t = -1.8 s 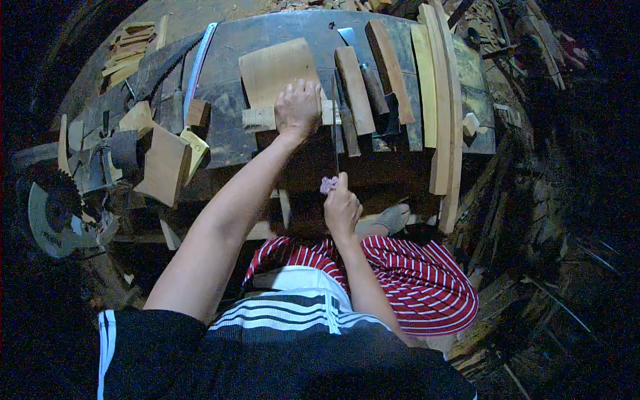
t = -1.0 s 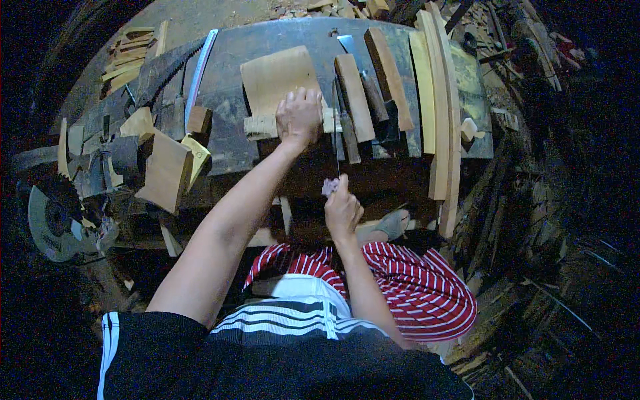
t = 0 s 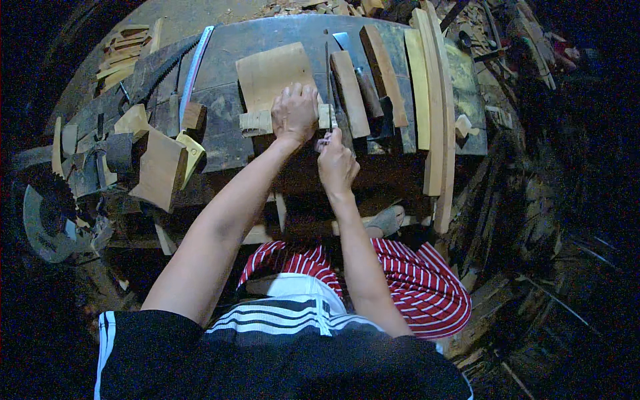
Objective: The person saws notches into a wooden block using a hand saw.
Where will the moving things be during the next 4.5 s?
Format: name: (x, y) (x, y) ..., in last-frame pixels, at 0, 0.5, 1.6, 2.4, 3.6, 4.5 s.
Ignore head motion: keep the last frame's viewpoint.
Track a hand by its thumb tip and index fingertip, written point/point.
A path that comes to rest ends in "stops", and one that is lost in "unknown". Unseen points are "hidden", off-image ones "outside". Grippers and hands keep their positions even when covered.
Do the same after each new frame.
hand saw with cloth-wrapped handle: (329, 96) (338, 101) (337, 105) (374, 79) (339, 93) (336, 108)
right hand: (328, 149)/(335, 142) (338, 142)/(345, 138) (331, 148)/(335, 145) (353, 129)/(355, 123) (334, 144)/(339, 140) (330, 154)/(338, 150)

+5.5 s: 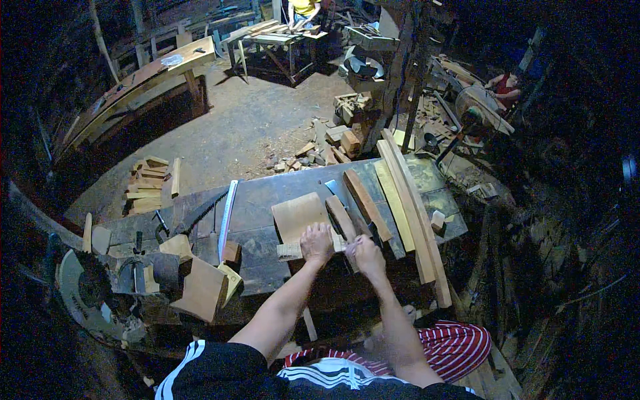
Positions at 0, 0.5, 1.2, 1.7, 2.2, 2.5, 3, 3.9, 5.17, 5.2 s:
hand saw with cloth-wrapped handle: (342, 228) (382, 209) (383, 218) stops
narrow notched wooden block: (309, 247) (310, 251) (295, 272) (296, 284) (300, 283) (304, 276) (279, 262) (264, 273) (278, 264) (278, 264)
wide curved wooden board: (301, 218) (301, 218) (301, 218) (301, 218) (301, 218) (301, 218) (304, 224) (278, 240) (273, 234) (273, 234)
left hand: (330, 228)/(324, 231) (331, 252)/(339, 233) (325, 271)/(318, 247) (311, 289)/(312, 258) (309, 289)/(317, 263) (304, 288)/(309, 263) (284, 274)/(279, 256) (270, 284)/(264, 267) (300, 264)/(287, 252) (301, 265)/(287, 251)
right hand: (356, 245)/(358, 243) (383, 232)/(390, 215) (330, 246)/(333, 265) (319, 262)/(321, 278) (332, 254)/(322, 269) (330, 245)/(327, 257) (316, 246)/(335, 227) (291, 262)/(308, 238) (345, 268)/(348, 257) (346, 267)/(350, 255)

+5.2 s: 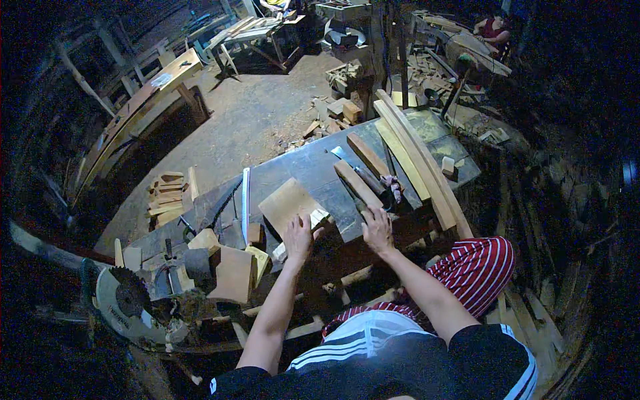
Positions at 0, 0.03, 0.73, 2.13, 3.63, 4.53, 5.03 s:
hand saw with cloth-wrapped handle: (391, 172) (391, 172) (391, 172) (329, 206) (339, 215) (332, 213) (327, 205)
left hand: (320, 230)/(306, 220) (321, 230)/(306, 220) (322, 227)/(308, 211) (327, 212)/(314, 207) (321, 205)/(314, 206) (311, 206)/(304, 207) (312, 207)/(306, 209)
right hand: (363, 226)/(365, 214) (364, 224)/(366, 212) (397, 196)/(402, 193) (349, 231)/(353, 228) (358, 239)/(357, 236) (349, 241)/(351, 237) (345, 231)/(345, 227)

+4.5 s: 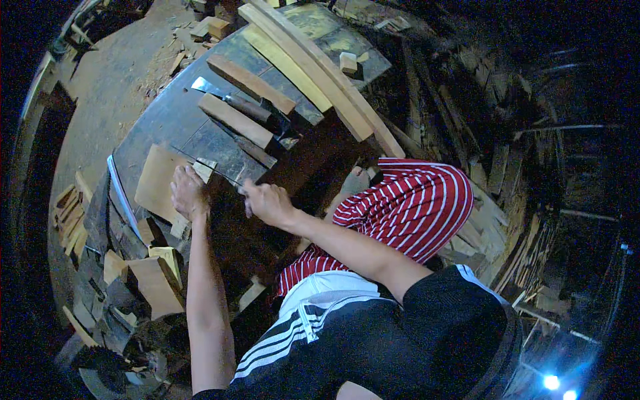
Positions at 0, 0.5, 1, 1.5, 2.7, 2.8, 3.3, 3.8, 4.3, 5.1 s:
hand saw with cloth-wrapped handle: (213, 171) (203, 164) (190, 165) (196, 163) (196, 160) (209, 165) (225, 171) (210, 164) (196, 154) (205, 158)
right hand: (247, 195)/(247, 188) (237, 186)/(236, 179) (230, 185)/(229, 179) (235, 188)/(234, 181) (240, 184)/(238, 178) (248, 191)/(245, 184) (250, 190)/(246, 186) (245, 189)/(243, 184) (238, 181)/(236, 176) (231, 167)/(231, 168)

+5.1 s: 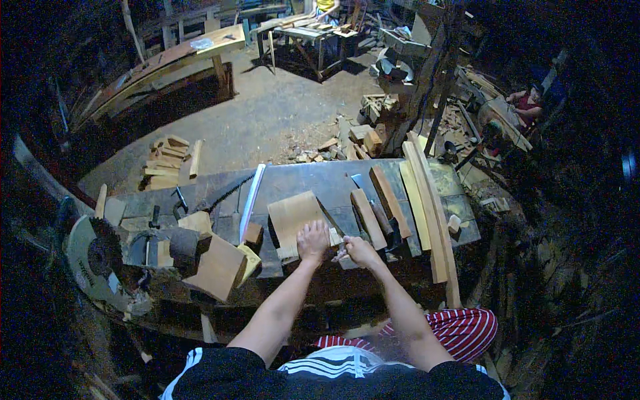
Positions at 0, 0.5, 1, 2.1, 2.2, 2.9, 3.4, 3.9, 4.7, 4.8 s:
hand saw with cloth-wrapped handle: (333, 226) (364, 180) (376, 214) stops
narrow notched wooden block: (309, 245) (312, 244) (314, 245) (311, 256) (311, 256) (328, 260) (330, 259) (312, 236) (321, 239) (322, 239)
left hand: (326, 227)/(319, 228) (331, 229)/(323, 228) (330, 246)/(331, 228) (317, 263)/(323, 239) (314, 267)/(321, 241) (328, 272)/(334, 247) (330, 269)/(334, 245) (320, 243)/(323, 221) (334, 244)/(328, 226) (334, 245)/(328, 226)
right hand: (346, 245)/(344, 246) (368, 222)/(369, 224) (381, 236)/(385, 234) (346, 234)/(342, 243) (344, 235)/(342, 248) (352, 241)/(348, 260) (351, 235)/(346, 255) (361, 251)/(367, 238) (377, 234)/(381, 229) (383, 228)/(386, 225)

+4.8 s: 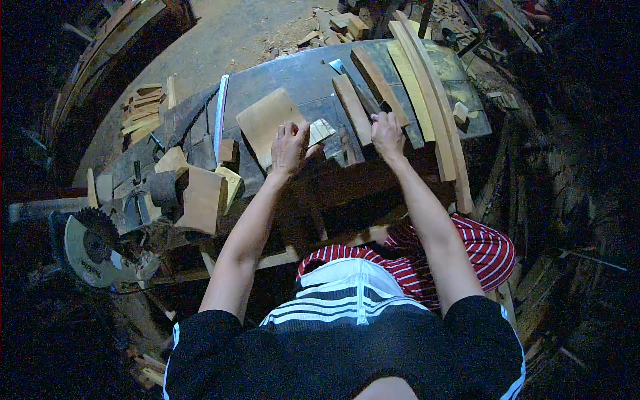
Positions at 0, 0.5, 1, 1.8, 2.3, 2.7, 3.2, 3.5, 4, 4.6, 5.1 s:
hand saw with cloth-wrapped handle: (364, 103) (317, 117) (314, 115) (318, 118) (325, 130) (320, 122) (328, 137) (318, 114) (318, 119) (322, 116) (327, 132)
left hand: (316, 147)/(306, 126) (313, 129)/(306, 127) (309, 130)/(303, 126) (310, 130)/(304, 126) (309, 131)/(303, 125) (310, 132)/(305, 126) (310, 130)/(304, 126) (316, 130)/(303, 126) (324, 149)/(309, 134) (321, 145)/(314, 126) (311, 125)/(305, 125)
right hand: (374, 121)/(378, 117) (341, 155)/(344, 151) (338, 153)/(340, 149) (340, 159)/(341, 152) (345, 171)/(348, 167) (342, 165)/(344, 160) (344, 169)/(344, 164) (334, 149)/(338, 145) (333, 143)/(336, 143) (333, 153)/(338, 150) (342, 171)/(343, 165)

